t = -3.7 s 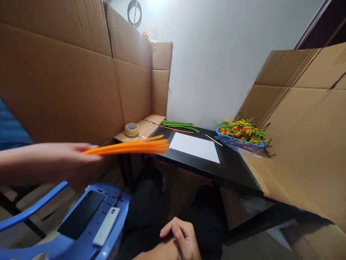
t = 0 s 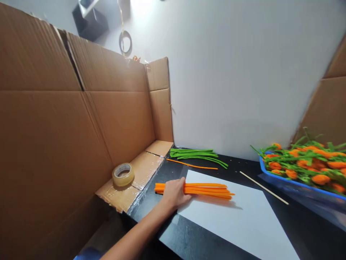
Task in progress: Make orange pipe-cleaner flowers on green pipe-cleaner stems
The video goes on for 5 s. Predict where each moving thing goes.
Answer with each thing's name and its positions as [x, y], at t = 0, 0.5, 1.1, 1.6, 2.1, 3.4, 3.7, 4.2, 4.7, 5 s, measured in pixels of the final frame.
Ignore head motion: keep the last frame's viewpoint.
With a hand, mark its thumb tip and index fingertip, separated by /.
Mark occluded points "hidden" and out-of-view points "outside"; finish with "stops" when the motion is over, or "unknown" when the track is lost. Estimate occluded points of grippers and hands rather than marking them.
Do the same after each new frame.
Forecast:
bundle of orange pipe cleaners: [194, 190] [192, 187] [187, 166] [190, 165] [190, 164] [194, 163] stops
orange pipe cleaner: [192, 165] [192, 165] hidden hidden hidden [281, 194] [252, 201] [249, 200] [245, 201] [244, 201]
orange pipe cleaner: hidden hidden hidden hidden hidden [184, 162] [182, 157] [192, 186] [196, 188] [197, 188]
left hand: [195, 195]/[186, 188] [195, 191]/[185, 188] [185, 169]/[184, 162] [179, 164]/[181, 162] [181, 166]/[182, 166] [172, 160]/[168, 159] [167, 147]/[165, 147] [197, 168]/[201, 166] [201, 172]/[201, 167] [202, 173]/[203, 168]

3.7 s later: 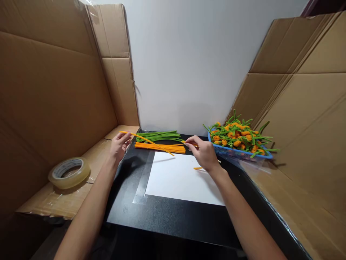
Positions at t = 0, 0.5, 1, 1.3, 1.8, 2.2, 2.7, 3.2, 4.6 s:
orange pipe cleaner: [204, 168] [203, 169] [200, 170] [200, 170] [197, 170] [197, 171] [203, 176] [203, 174] [221, 182]
orange pipe cleaner: [149, 142] [159, 169] [163, 169] [164, 169] [163, 170] [165, 163] [159, 161] [161, 161] [146, 156]
left hand: [131, 133]/[130, 133] [164, 150]/[167, 148] [167, 154]/[167, 149] [169, 154]/[169, 150] [169, 154]/[170, 151] [164, 156]/[172, 155] [168, 157]/[170, 151] [168, 159]/[171, 156] [169, 161]/[170, 162]
right hand: [186, 144]/[184, 142] [172, 149]/[170, 147] [170, 150]/[172, 150] [172, 150]/[172, 151] [172, 151]/[173, 152] [171, 153]/[170, 154] [169, 153]/[170, 155] [169, 157]/[165, 160] [172, 162]/[172, 165]

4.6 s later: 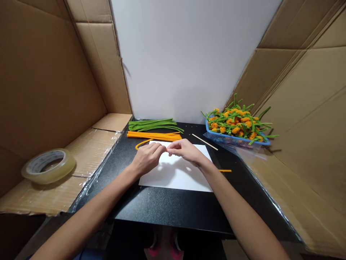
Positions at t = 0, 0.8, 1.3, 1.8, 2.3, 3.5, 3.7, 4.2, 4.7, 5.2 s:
orange pipe cleaner: [220, 170] [217, 171] [221, 174] [207, 141] [184, 137] [145, 156] [149, 151] [164, 146] [171, 150] [159, 152]
orange pipe cleaner: [138, 146] [137, 146] [137, 145] [136, 147] [131, 135] [110, 136] [108, 138] [115, 143] [114, 142] [109, 137]
thin wooden stick: [205, 142] [205, 142] [205, 142] [205, 142] [198, 139] [173, 145] [180, 138] [185, 141] [186, 144] [189, 157]
left hand: [164, 150]/[164, 152] [162, 150]/[165, 150] [162, 151]/[164, 154] [162, 147]/[162, 151] [145, 135]/[145, 132] [171, 151]/[174, 145] [162, 145]/[167, 143] [164, 148]/[166, 146] [169, 150]/[172, 152] [169, 150]/[170, 154]
right hand: [167, 152]/[167, 155] [166, 152]/[167, 154] [168, 154]/[169, 160] [168, 151]/[165, 153] [198, 140]/[195, 139] [180, 149]/[174, 143] [182, 144]/[180, 138] [184, 137]/[180, 147] [184, 139]/[186, 152] [172, 159]/[180, 163]

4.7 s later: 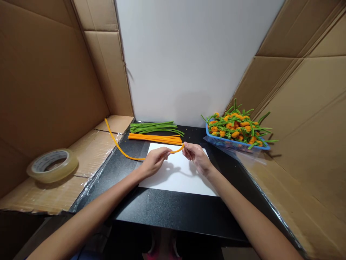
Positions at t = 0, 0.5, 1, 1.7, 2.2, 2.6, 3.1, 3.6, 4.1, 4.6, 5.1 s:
orange pipe cleaner: [171, 152] [159, 155] [156, 156] [152, 176] [153, 175] [154, 179] [160, 182] [160, 181] [160, 185] [164, 187] [165, 188]
orange pipe cleaner: [116, 144] [112, 138] [111, 137] [102, 156] [97, 162] [95, 168] [95, 182] [95, 183] [96, 181] [104, 182] [105, 183]
thin wooden stick: [185, 147] [188, 160] [194, 157] [185, 158] [175, 150] [177, 149] [183, 148] [184, 148] [184, 146] [181, 150] [184, 149]
left hand: [169, 153]/[172, 154] [169, 152]/[170, 156] [172, 152]/[170, 159] [168, 156]/[170, 155] [165, 152]/[166, 155] [167, 152]/[166, 153] [172, 155]/[169, 157] [173, 156]/[169, 160] [170, 153]/[168, 163] [167, 150]/[162, 162] [167, 147]/[166, 166]
right hand: [184, 142]/[186, 155] [172, 161]/[180, 166] [177, 152]/[183, 157] [172, 156]/[177, 164] [171, 154]/[172, 156] [167, 155]/[168, 155] [170, 155]/[168, 152] [170, 156]/[169, 155] [168, 158]/[167, 152] [168, 156]/[170, 154] [168, 155]/[168, 155]

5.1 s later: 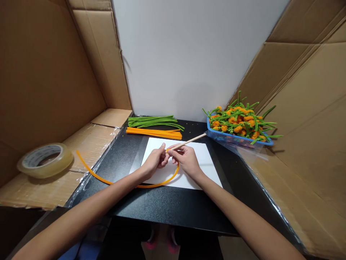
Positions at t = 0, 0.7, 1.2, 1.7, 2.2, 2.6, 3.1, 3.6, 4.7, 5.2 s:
orange pipe cleaner: [164, 183] [167, 185] [168, 185] [168, 181] [168, 180] [168, 180] [168, 179] [168, 180] [168, 177] [172, 177]
orange pipe cleaner: [101, 179] [106, 182] [106, 184] [105, 184] [102, 183] [105, 182] [107, 183] [108, 180] [110, 183] [124, 193]
left hand: [166, 142]/[165, 161] [170, 149]/[166, 157] [169, 147]/[166, 156] [171, 146]/[166, 157] [170, 148]/[163, 157] [173, 153]/[168, 157] [169, 145]/[164, 160] [172, 153]/[168, 154] [170, 148]/[164, 163] [172, 155]/[166, 151]
right hand: [167, 150]/[167, 150] [170, 148]/[170, 150] [168, 152]/[168, 147] [169, 152]/[169, 148] [169, 153]/[167, 150] [171, 147]/[171, 150] [169, 153]/[166, 147] [170, 150]/[171, 155] [170, 156]/[168, 148] [171, 147]/[172, 153]

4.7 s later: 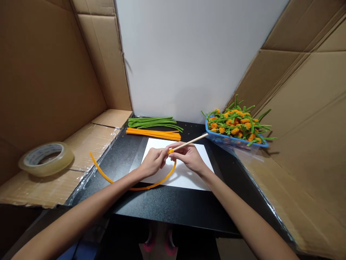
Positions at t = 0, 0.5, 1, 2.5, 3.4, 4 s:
orange pipe cleaner: [168, 176] [171, 177] [172, 172] [187, 175] [185, 172] [185, 171]
orange pipe cleaner: [111, 181] [124, 192] [109, 183] [140, 208] [141, 206] [142, 205]
left hand: [169, 148]/[163, 163] [171, 155]/[166, 152] [166, 148]/[163, 154] [167, 151]/[166, 150] [167, 145]/[165, 156] [171, 153]/[166, 161]
right hand: [169, 156]/[168, 148] [171, 147]/[172, 153] [171, 150]/[166, 145] [173, 145]/[174, 149] [171, 151]/[169, 146] [170, 148]/[171, 151]

